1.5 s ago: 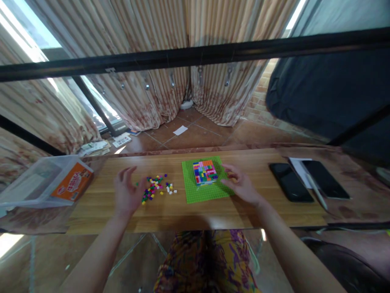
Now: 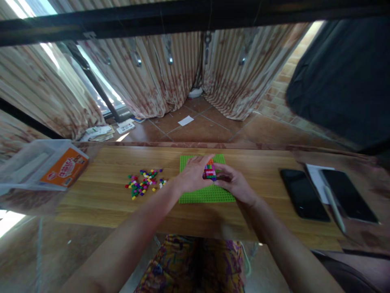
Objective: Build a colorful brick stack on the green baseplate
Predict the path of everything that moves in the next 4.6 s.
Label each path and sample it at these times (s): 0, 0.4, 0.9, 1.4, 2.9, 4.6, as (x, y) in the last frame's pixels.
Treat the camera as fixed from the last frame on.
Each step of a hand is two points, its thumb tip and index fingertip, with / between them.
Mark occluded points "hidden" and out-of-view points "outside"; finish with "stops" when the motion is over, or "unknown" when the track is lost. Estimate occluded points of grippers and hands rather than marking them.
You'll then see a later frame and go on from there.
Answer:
left hand: (212, 182)/(215, 156) (198, 192)/(197, 163) (155, 191)/(161, 185) (160, 182)/(166, 183) (209, 181)/(209, 184) (151, 195)/(157, 188)
right hand: (214, 183)/(212, 166) (227, 186)/(228, 173) (225, 194)/(222, 189) (224, 193)/(222, 190) (223, 191)/(218, 189) (212, 175)/(214, 170)

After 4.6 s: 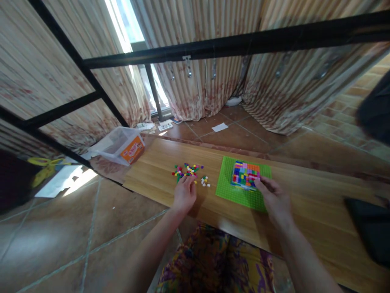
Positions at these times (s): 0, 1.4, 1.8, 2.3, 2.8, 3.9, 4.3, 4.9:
small purple brick: (202, 167) (202, 167) (202, 167) (221, 173) (246, 182) hidden hidden hidden
left hand: (192, 184)/(198, 180) (252, 189)/(247, 161) (232, 184)/(229, 161) (201, 167)/(203, 168) (240, 188)/(250, 183) (245, 187)/(255, 175) (246, 186)/(255, 176) (214, 183)/(217, 171)

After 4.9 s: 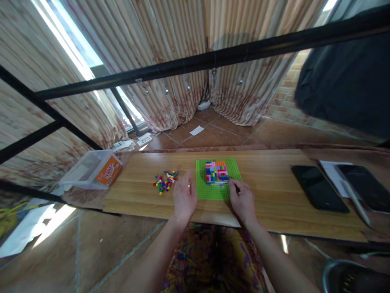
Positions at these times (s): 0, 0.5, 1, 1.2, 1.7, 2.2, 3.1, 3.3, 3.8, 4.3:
left hand: (192, 183)/(193, 172) (183, 190)/(186, 186) (185, 186)/(189, 187) (196, 180)/(199, 180) (215, 171)/(220, 173) (215, 171)/(221, 167) (216, 170)/(221, 163) (216, 170)/(221, 163) (211, 173)/(215, 163) (183, 195)/(186, 192)

